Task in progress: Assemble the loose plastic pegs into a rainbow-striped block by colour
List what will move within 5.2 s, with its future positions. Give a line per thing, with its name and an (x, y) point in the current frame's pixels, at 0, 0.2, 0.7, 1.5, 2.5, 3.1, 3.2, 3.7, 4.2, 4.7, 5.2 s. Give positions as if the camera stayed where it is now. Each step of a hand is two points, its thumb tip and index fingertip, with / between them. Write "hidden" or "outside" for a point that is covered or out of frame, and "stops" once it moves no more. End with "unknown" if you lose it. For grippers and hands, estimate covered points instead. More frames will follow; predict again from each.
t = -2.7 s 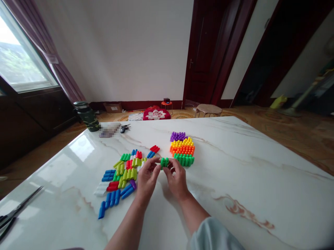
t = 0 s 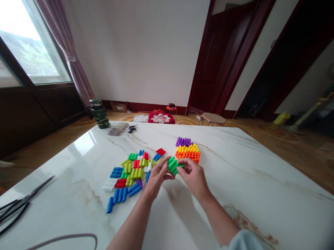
long green peg section: (174, 165) (165, 161) (161, 162) (162, 172) (160, 171) (159, 164) (159, 164) (161, 166) (161, 168) (159, 181) (159, 181)
left hand: (168, 163)/(169, 157) (163, 161)/(161, 158) (155, 158)/(156, 157) (161, 163)/(162, 163) (155, 160)/(157, 164) (152, 157)/(151, 159) (153, 158)/(152, 159) (160, 161)/(159, 161) (150, 160)/(154, 154) (147, 160)/(150, 155) (157, 161)/(161, 158)
right hand: (179, 166)/(180, 163) (168, 163)/(170, 161) (172, 161)/(170, 158) (163, 164)/(161, 167) (164, 164)/(161, 171) (167, 162)/(167, 161) (168, 162)/(169, 161) (168, 161)/(169, 161) (168, 161)/(168, 161) (165, 165)/(162, 164) (190, 153)/(190, 153)

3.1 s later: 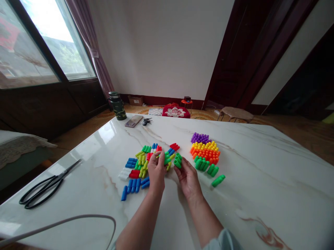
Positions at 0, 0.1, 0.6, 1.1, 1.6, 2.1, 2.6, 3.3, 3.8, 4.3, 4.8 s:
long green peg section: (173, 160) (173, 160) (175, 163) (174, 165) (172, 178) stops
green peg piece, four pegs wide: hidden hidden hidden hidden hidden (199, 161) (199, 161) (192, 159) (190, 159) (175, 161) (175, 161)
green peg piece, three pegs wide: hidden hidden hidden hidden hidden (201, 165) (201, 165) (198, 167) (184, 167) stops
short green peg piece: hidden hidden hidden hidden hidden (187, 168) (187, 168) (187, 168) (187, 168) (187, 168) (193, 161)
left hand: (165, 152)/(164, 154) (167, 153)/(165, 154) (174, 157)/(173, 157) (163, 155)/(167, 149) (160, 155)/(163, 149) (171, 157)/(175, 154) (172, 156)/(176, 154) (171, 155)/(175, 154) (171, 156)/(175, 154) (169, 154)/(172, 152) (169, 154)/(172, 152)
right hand: (182, 159)/(181, 157) (182, 159)/(183, 157) (182, 158)/(183, 158) (182, 158)/(182, 158) (179, 162)/(176, 160) (208, 151)/(208, 152) (209, 158)/(207, 158) (199, 156)/(195, 160) (197, 156)/(191, 156) (202, 156)/(196, 151) (205, 157)/(201, 156)

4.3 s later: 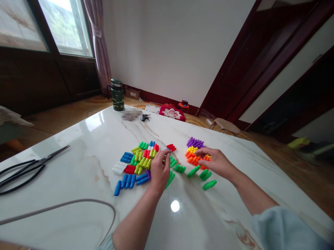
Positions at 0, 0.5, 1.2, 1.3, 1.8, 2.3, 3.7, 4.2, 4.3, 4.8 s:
green peg piece, two pegs wide: (209, 185) (209, 185) (209, 185) (209, 185) (209, 185) (209, 185) (212, 172) (208, 169) stops
short green peg piece: (194, 171) (193, 164) (189, 164) (190, 162) stops
green peg piece, two pegs wide: (206, 175) (206, 175) (206, 175) (206, 175) (206, 175) (204, 169) (201, 165) stops
right hand: (199, 160)/(194, 155) (200, 161)/(197, 160) (197, 161)/(194, 162) (197, 161)/(194, 161) (200, 158)/(197, 156) (210, 167)/(206, 166) (208, 175)/(211, 171) (210, 172)/(212, 172) (211, 173)/(212, 175) (205, 174)/(201, 173)

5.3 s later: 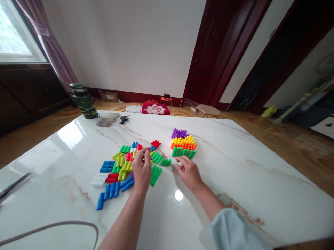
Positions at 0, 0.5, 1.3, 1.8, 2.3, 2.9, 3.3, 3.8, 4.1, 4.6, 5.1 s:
long green peg section: (156, 174) (156, 174) (168, 171) (167, 173) (168, 172) (165, 174) (165, 175) (147, 164) (143, 165) (137, 182) (137, 182)
green peg piece, four pegs wide: (158, 158) (158, 158) (158, 158) (158, 158) (158, 158) (158, 158) (158, 158) (158, 158) (158, 158) (169, 174) (172, 172)
green peg piece, three pegs wide: (166, 162) (179, 164) (180, 161) (176, 167) (176, 165) (174, 169) (175, 170) (176, 171) (169, 171) (176, 181) (182, 169)
left hand: (149, 151)/(151, 149) (149, 152)/(152, 150) (169, 174)/(169, 172) (170, 174)/(168, 176) (168, 172)/(167, 174) (174, 175)/(169, 173) (174, 175)/(169, 178) (151, 163)/(150, 156) (142, 167)/(147, 152) (162, 177)/(171, 166) (171, 177)/(175, 171)
right hand: (176, 165)/(173, 159) (182, 165)/(181, 162) (183, 164)/(182, 162) (178, 168)/(178, 167) (181, 166)/(179, 164) (178, 169)/(175, 167) (176, 170)/(174, 170) (175, 170)/(175, 172) (167, 169)/(167, 170) (176, 178)/(171, 175) (181, 168)/(182, 169)

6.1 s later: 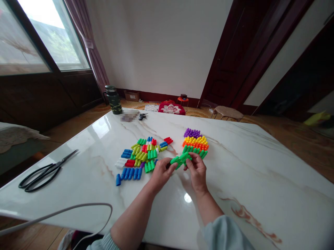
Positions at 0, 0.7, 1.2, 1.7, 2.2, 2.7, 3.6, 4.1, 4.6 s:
green peg piece, four pegs wide: (176, 162) (176, 160) (186, 156) (187, 155) stops
green peg piece, three pegs wide: (185, 158) (183, 159) (190, 155) stops
green peg piece, four pegs wide: (152, 154) (152, 154) (152, 154) (152, 154) (152, 154) (152, 154) (152, 153) (170, 163) (183, 162)
blue two-peg piece: (156, 161) (156, 161) (156, 161) (157, 162) (157, 162) (158, 163) (165, 162) stops
lime two-peg piece: hidden hidden hidden hidden hidden (162, 169) (171, 168) stops
left hand: (178, 164)/(174, 170) (177, 164)/(176, 168) (175, 162)/(176, 158) (174, 160)/(175, 158) (172, 159)/(174, 158) (147, 150)/(152, 150) (155, 159)/(157, 149) (171, 166)/(169, 162) (151, 173)/(155, 163)
right hand: (187, 159)/(188, 155) (180, 162)/(183, 154) (191, 158)/(193, 152) (192, 158)/(192, 158) (191, 156)/(193, 159) (186, 160)/(185, 159) (172, 170)/(171, 162) (176, 168)/(173, 162) (187, 162)/(184, 162)

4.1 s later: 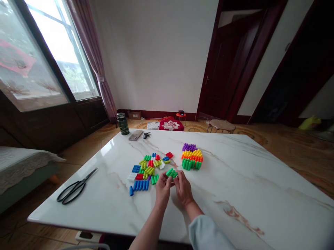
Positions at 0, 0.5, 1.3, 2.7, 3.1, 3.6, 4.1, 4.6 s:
long green peg section: (155, 179) (157, 179) (166, 185) (173, 182) (175, 182) (175, 194) (168, 179) (170, 182)
green peg piece, four pegs wide: (172, 174) (183, 173) (181, 179) (180, 181) (182, 181) (177, 187) (177, 183) (176, 183)
left hand: (172, 176)/(171, 174) (158, 184)/(160, 175) (167, 189)/(171, 185) (177, 190)/(176, 184) (176, 183)/(174, 178) (174, 181)/(178, 181) (171, 179)/(169, 177) (174, 183)/(173, 178)
right hand: (176, 178)/(174, 174) (185, 173)/(183, 173) (183, 179)/(185, 177) (178, 181)/(177, 179) (182, 180)/(182, 181) (179, 181)/(179, 178) (177, 184)/(177, 185) (180, 183)/(179, 177)

